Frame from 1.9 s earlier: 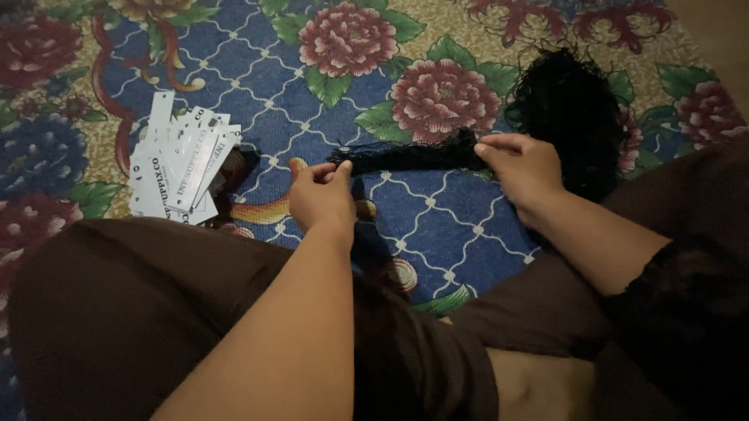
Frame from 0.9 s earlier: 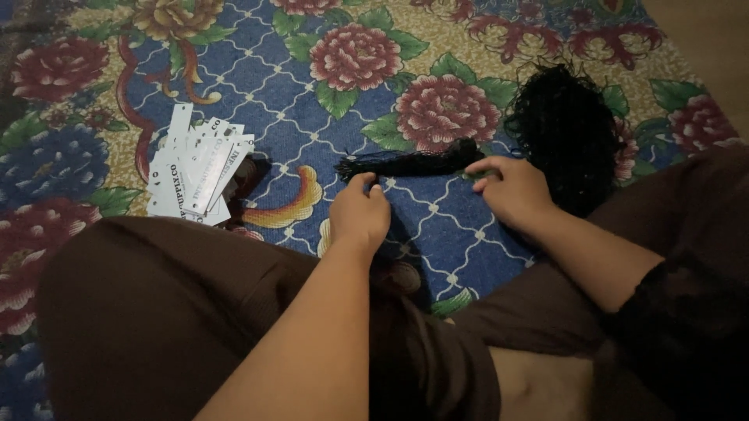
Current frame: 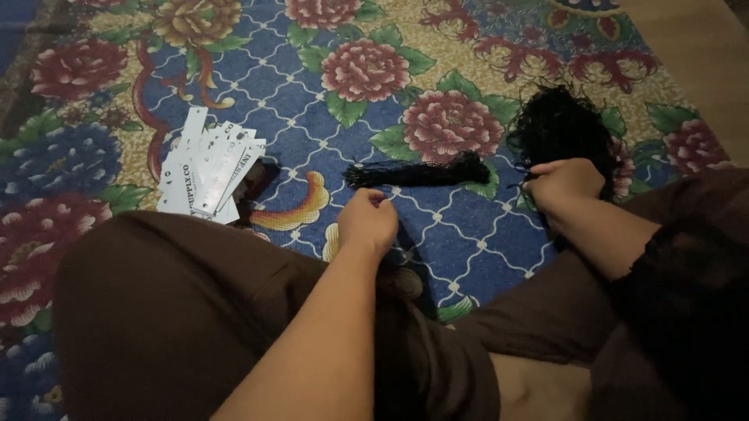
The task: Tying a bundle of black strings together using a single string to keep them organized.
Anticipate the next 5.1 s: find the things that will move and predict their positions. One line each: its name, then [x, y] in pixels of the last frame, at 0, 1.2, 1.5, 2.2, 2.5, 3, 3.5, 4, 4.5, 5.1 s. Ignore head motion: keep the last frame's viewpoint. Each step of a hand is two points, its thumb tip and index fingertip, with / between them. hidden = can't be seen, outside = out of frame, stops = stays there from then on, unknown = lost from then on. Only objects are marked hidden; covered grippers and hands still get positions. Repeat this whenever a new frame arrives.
single black string: hidden hidden [526, 173] [471, 188] [436, 214] [443, 214] [436, 197] [423, 181] [413, 173] [413, 172]
left hand: [385, 204]/[382, 204] [391, 213]/[390, 213] [390, 213]/[389, 211] [438, 203]/[451, 213] [441, 196]/[453, 221] [434, 203]/[443, 211] [380, 183]/[392, 182] [350, 180]/[356, 184] [345, 181]/[346, 187] [347, 181]/[350, 186]
right hand: [531, 189]/[531, 172] [542, 182]/[535, 190] [541, 173]/[542, 174] [479, 177]/[488, 175] [434, 215]/[442, 210] [447, 217]/[455, 215] [481, 214]/[476, 226] [492, 182]/[486, 188] [484, 173]/[488, 173] [482, 173]/[488, 171]

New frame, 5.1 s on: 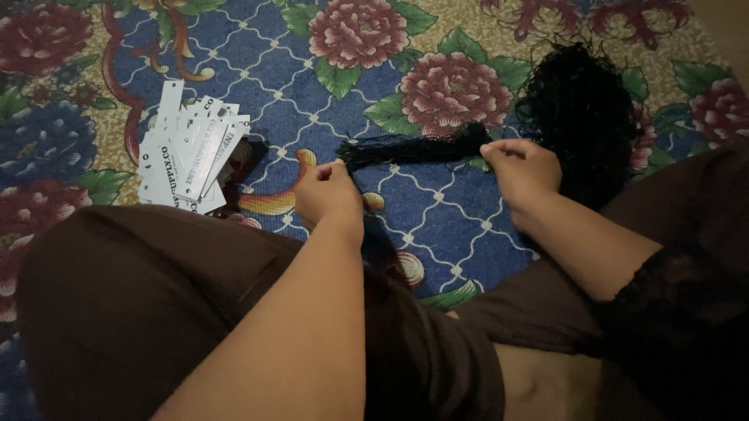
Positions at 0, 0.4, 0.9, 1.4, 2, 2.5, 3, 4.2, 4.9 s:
single black string: [412, 154] [428, 152] [438, 173] [443, 181] [450, 159] [426, 155] [423, 150] hidden hidden
single black string: hidden hidden hidden hidden hidden hidden hidden [477, 169] [448, 220]
left hand: [343, 166]/[346, 172] [420, 195]/[415, 151] [406, 181]/[413, 178] [438, 192]/[438, 140] [401, 164]/[407, 166] [356, 165]/[354, 171] [356, 156]/[350, 164] [412, 177]/[401, 181] [441, 214]/[439, 208]
right hand: [485, 153]/[492, 151] [487, 151]/[491, 149] [500, 143]/[505, 143] [452, 162]/[450, 156] [499, 153]/[499, 151] [495, 157]/[499, 156] [492, 151]/[496, 148] [520, 165]/[515, 168] [452, 235]/[456, 227]

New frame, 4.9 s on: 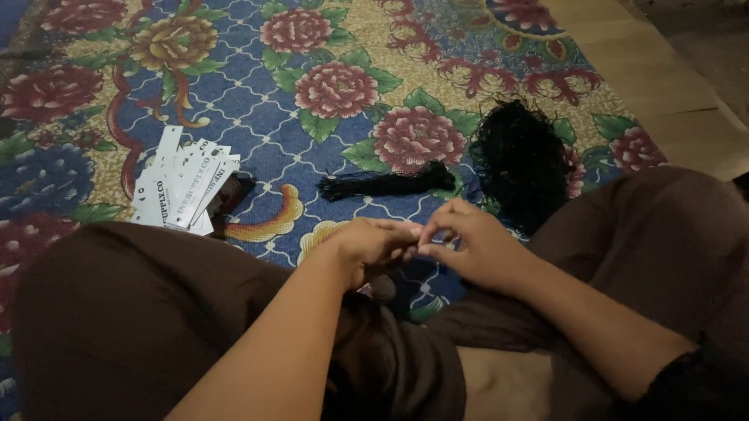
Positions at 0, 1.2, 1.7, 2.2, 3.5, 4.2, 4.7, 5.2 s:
single black string: [420, 240] [395, 216] [410, 195] [402, 187] hidden hidden hidden hidden
single black string: hidden hidden [450, 216] [450, 216] [450, 216] [419, 212] [414, 219] [451, 212]
left hand: [414, 235]/[413, 230] [358, 179]/[345, 180] [356, 193]/[339, 195] [334, 193]/[314, 189] [327, 182]/[295, 179] [393, 226]/[396, 204] [422, 227]/[430, 207] [438, 228]/[438, 226]
right hand: [424, 253]/[427, 245] [425, 245]/[423, 243] [467, 202]/[467, 194] [473, 191]/[476, 181] [461, 178]/[470, 172] [424, 209]/[428, 207] [417, 218]/[419, 214] [469, 193]/[460, 209]

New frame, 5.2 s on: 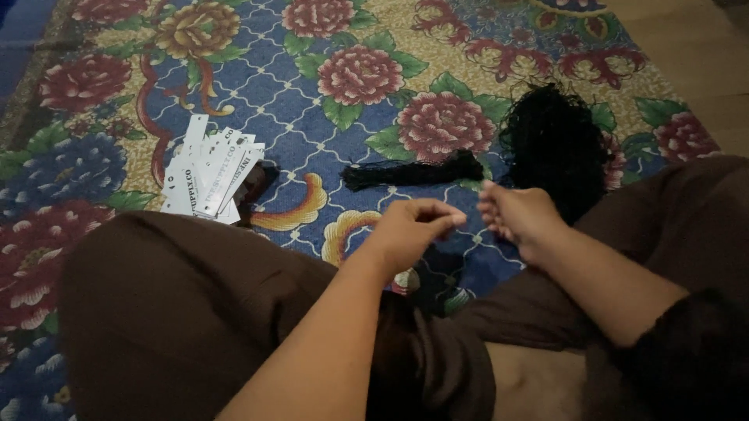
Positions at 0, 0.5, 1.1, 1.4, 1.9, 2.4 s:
single black string: [473, 205] [487, 199] [464, 204] [455, 207] [454, 208] [438, 183]
left hand: [459, 222]/[459, 219] [459, 210]/[457, 212] [440, 226]/[441, 230] [432, 217]/[434, 219] [441, 219]/[440, 220] [384, 190]/[387, 192]
right hand: [492, 185]/[482, 201] [528, 182]/[517, 182] [505, 177]/[497, 181] [484, 206]/[471, 199] [476, 184]/[449, 183] [496, 175]/[490, 169]

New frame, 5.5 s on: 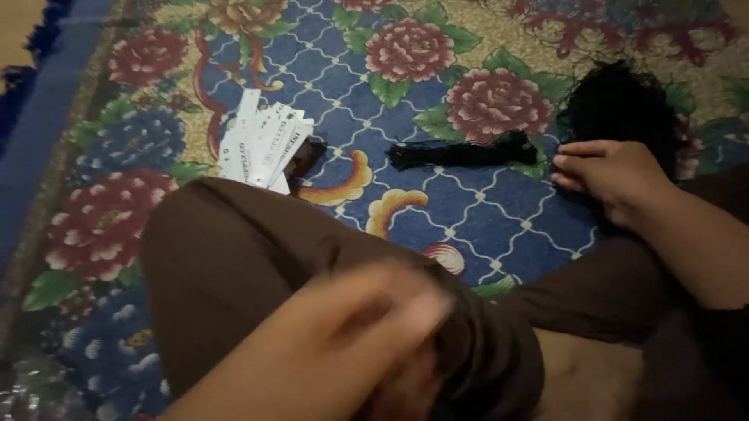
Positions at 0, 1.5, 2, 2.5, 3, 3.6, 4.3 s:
single black string: hidden [550, 170] [515, 177] [506, 184] [509, 160] [483, 136] [467, 137]
left hand: [462, 272]/[458, 320] [494, 169]/[501, 178] [462, 174]/[477, 183] [498, 189]/[501, 181] [506, 171]/[511, 186] [427, 151]/[427, 164] [402, 148]/[394, 155]
right hand: [563, 162]/[561, 155] [592, 153]/[591, 148] [620, 138]/[621, 134] [512, 193]/[509, 185] [509, 153]/[511, 145] [542, 124]/[545, 122] [540, 135]/[544, 131]

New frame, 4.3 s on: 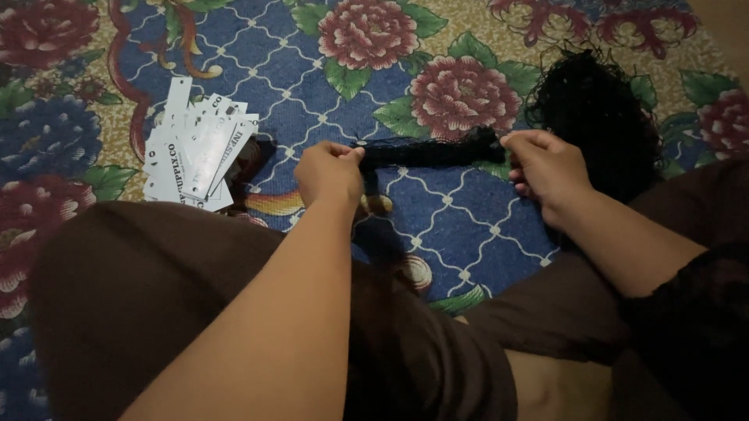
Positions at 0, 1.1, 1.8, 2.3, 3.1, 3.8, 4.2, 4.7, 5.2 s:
single black string: hidden hidden hidden [541, 151] [467, 203] [469, 220] [496, 193] [480, 232] [447, 201]
left hand: [362, 157]/[354, 163] [358, 164]/[342, 170] [363, 173]/[348, 174] [379, 180]/[362, 183] [454, 192]/[460, 214] [462, 234]/[458, 227] [460, 231]/[461, 226] [451, 221]/[451, 225] [442, 201]/[441, 200]
right hand: [504, 145]/[508, 140] [552, 158]/[554, 148] [554, 158]/[560, 155] [554, 149]/[565, 153] [482, 207]/[479, 203] [474, 206]/[471, 225] [544, 147]/[536, 166] [605, 127]/[591, 130] [463, 190]/[464, 184]

